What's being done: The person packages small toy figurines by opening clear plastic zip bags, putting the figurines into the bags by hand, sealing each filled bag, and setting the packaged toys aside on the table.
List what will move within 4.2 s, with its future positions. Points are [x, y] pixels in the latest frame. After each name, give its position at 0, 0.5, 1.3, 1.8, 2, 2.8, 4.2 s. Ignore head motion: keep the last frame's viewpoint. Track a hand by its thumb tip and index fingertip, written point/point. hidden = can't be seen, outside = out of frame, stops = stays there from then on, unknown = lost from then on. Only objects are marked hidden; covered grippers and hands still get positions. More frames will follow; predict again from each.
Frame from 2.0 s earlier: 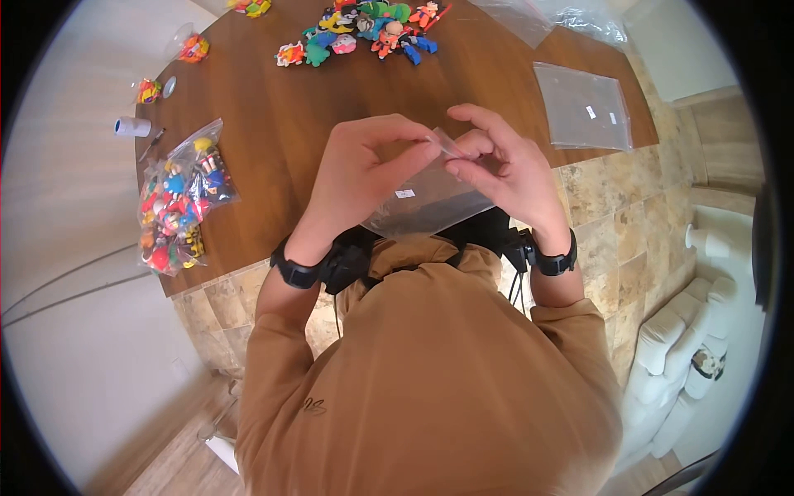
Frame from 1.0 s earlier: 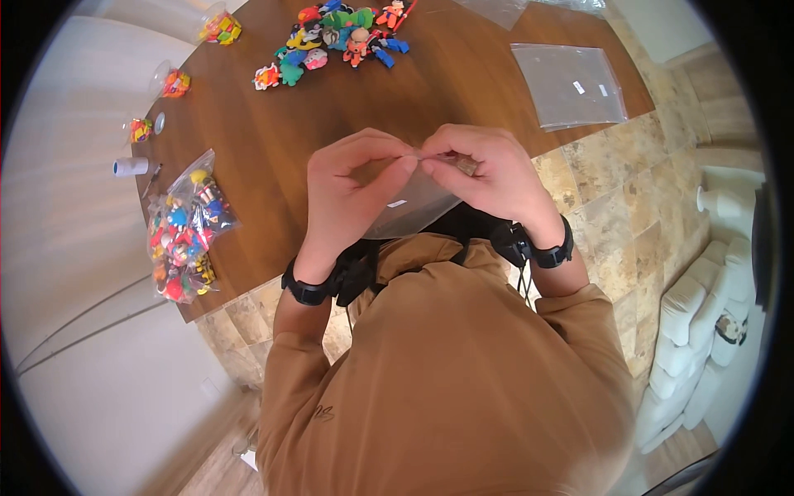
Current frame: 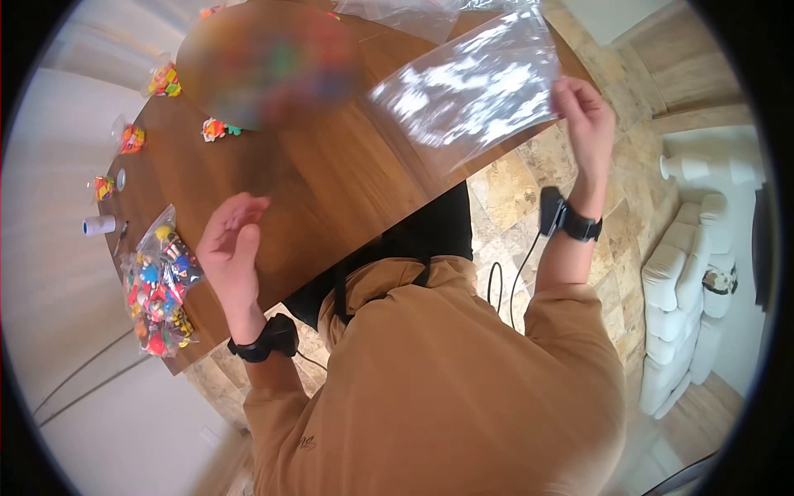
clear plastic zip bag: [469, 92] [509, 81] [504, 86] stops
clear plastic zip bag: [164, 258] [155, 278] [243, 234] [245, 227] [238, 235] [238, 242] [237, 233]
left hand: [252, 224]/[245, 195] [169, 259]/[148, 260] [252, 266]/[238, 227] [259, 244]/[231, 202] [247, 244]/[223, 212] [286, 227]/[268, 229] [207, 234]/[209, 232]
right hand: [557, 88]/[547, 85] [562, 75]/[574, 68] [305, 195]/[304, 170] [276, 196]/[281, 196] [277, 202]/[278, 206] [276, 210]/[280, 217] [290, 184]/[296, 180]

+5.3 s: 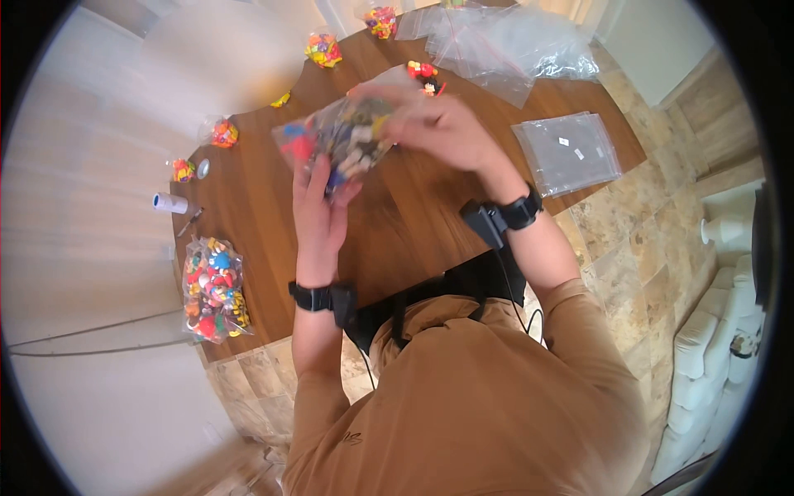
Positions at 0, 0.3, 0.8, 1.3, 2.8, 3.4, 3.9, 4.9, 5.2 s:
clear plastic zip bag: [347, 134] [402, 76] [408, 72] [406, 89] [401, 99] [391, 75] [329, 65] [325, 241] [329, 279]
left hand: [315, 157]/[324, 141] [381, 61]/[382, 63] [384, 37]/[378, 51] [384, 60]/[375, 80] [373, 77]/[375, 85] [357, 15]/[346, 21] [259, 7]/[260, 15] [247, 225]/[265, 228] [236, 264]/[253, 264]
right hand: [393, 135]/[382, 138] [446, 60]/[431, 58] [449, 75]/[438, 76] [452, 75]/[431, 85] [441, 91]/[435, 93] [447, 86]/[438, 84] [453, 77]/[438, 78] [417, 167]/[410, 166] [369, 205]/[355, 221]

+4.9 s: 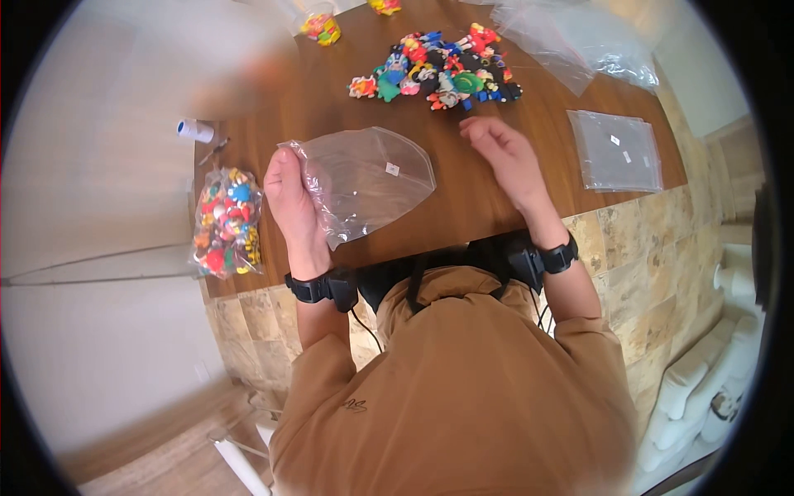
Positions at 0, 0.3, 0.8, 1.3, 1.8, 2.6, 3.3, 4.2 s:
clear plastic zip bag: [363, 182] [358, 225] [347, 249] [360, 227] [380, 210] [409, 173] [437, 152] [427, 213]
left hand: [280, 152]/[299, 158] [259, 194]/[280, 195] [268, 225]/[283, 236] [297, 216]/[304, 213] [326, 206]/[332, 200] [378, 218]/[380, 208] [374, 214]/[378, 211] [450, 195]/[451, 191]
right hand: [473, 125]/[465, 123] [415, 154]/[396, 169] [411, 169]/[387, 176] [421, 166]/[418, 172] [448, 150]/[445, 150] [474, 143]/[471, 140] [514, 123]/[509, 117] [464, 202]/[464, 196]

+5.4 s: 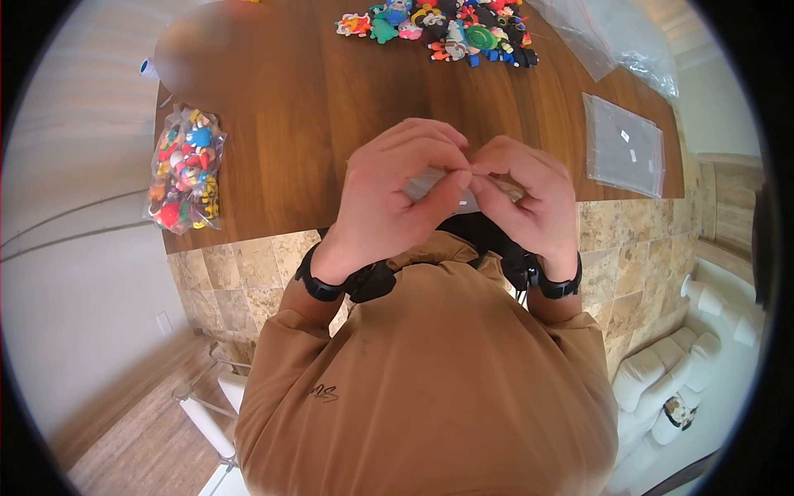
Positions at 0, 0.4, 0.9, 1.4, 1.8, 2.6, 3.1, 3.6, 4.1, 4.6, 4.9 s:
clear plastic zip bag: [440, 192] [423, 165] [611, 139] [620, 142] stops
clear plastic zip bag: [189, 154] [189, 154] [189, 154] [189, 154] [185, 153] [210, 134] [358, 140] [368, 145] [366, 137] [376, 142] [380, 150]
left hand: [453, 175]/[457, 169] [360, 112]/[368, 105] [346, 131]/[353, 119] [324, 143]/[321, 132] [208, 162]/[176, 155] [194, 128]/[181, 131] [328, 151]/[313, 143] [348, 182]/[320, 140] [394, 168]/[372, 102] [389, 163]/[378, 135] [408, 153]/[401, 146]
right hand: [475, 182]/[480, 175] [499, 169]/[500, 168] [662, 172]/[656, 172] [654, 166]/[658, 159] [632, 151]/[631, 139] [551, 144]/[547, 126] [420, 130]/[413, 131] [424, 135]/[424, 114] [403, 131]/[404, 139] [412, 134]/[412, 146] [408, 162]/[413, 167]

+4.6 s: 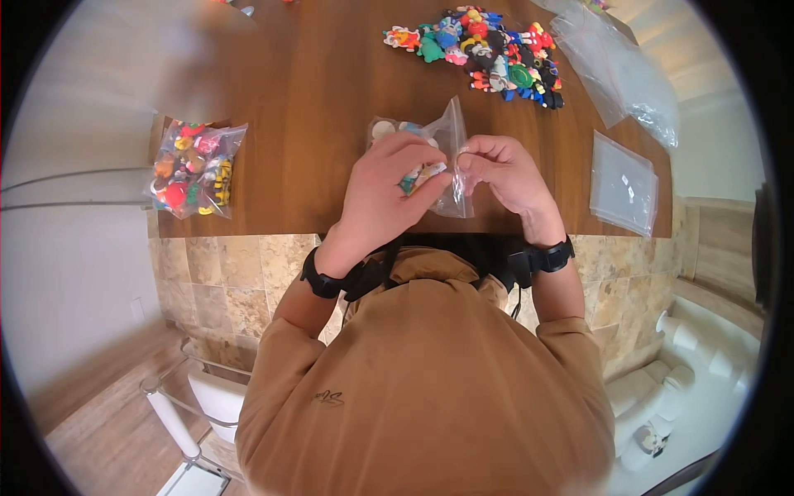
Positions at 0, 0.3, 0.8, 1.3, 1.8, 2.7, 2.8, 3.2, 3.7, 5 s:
clear plastic zip bag: [419, 156] [420, 165] [425, 167] [441, 159] [425, 132] [532, 26] [534, 29] [514, 40] [545, 27] [374, 114]
left hand: [438, 179]/[434, 151] [453, 172]/[447, 165] [450, 170]/[445, 167] [432, 128]/[431, 135] [358, 125]/[354, 108] outside outside outside/[491, 12] outside [304, 102]/[326, 99]
right hand: [459, 155]/[456, 166] [448, 181]/[450, 186] [454, 180]/[455, 187] [502, 150]/[507, 149] [418, 135]/[409, 130] [587, 49]/[564, 34] [586, 49]/[564, 33] [574, 51]/[562, 36] [579, 50]/[566, 41] [582, 84]/[576, 79]

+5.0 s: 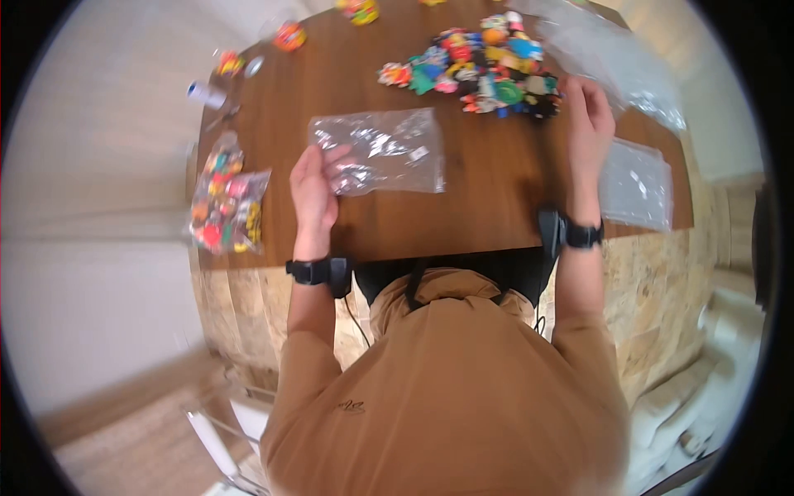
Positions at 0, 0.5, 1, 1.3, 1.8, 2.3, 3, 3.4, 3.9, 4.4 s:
clear plastic zip bag: [377, 151] [379, 194] [390, 216] [395, 215] [432, 187] [445, 185] [456, 183] [460, 193] [455, 186] [457, 194]
left hand: [313, 149]/[332, 143] [309, 196]/[332, 182] [316, 208]/[331, 193] [324, 209]/[336, 205] [362, 223]/[369, 211] [399, 242]/[403, 234] [401, 245]/[401, 245] [401, 236]/[402, 230] [380, 201]/[375, 193] [459, 234]/[455, 178]
right hand: [560, 87]/[555, 83] [448, 146]/[443, 148] [454, 170]/[450, 172] [466, 173]/[462, 172] [495, 150]/[496, 160] [526, 145]/[522, 151] [540, 148]/[536, 152] [532, 150]/[528, 151] [507, 159]/[515, 161] [477, 203]/[481, 167]

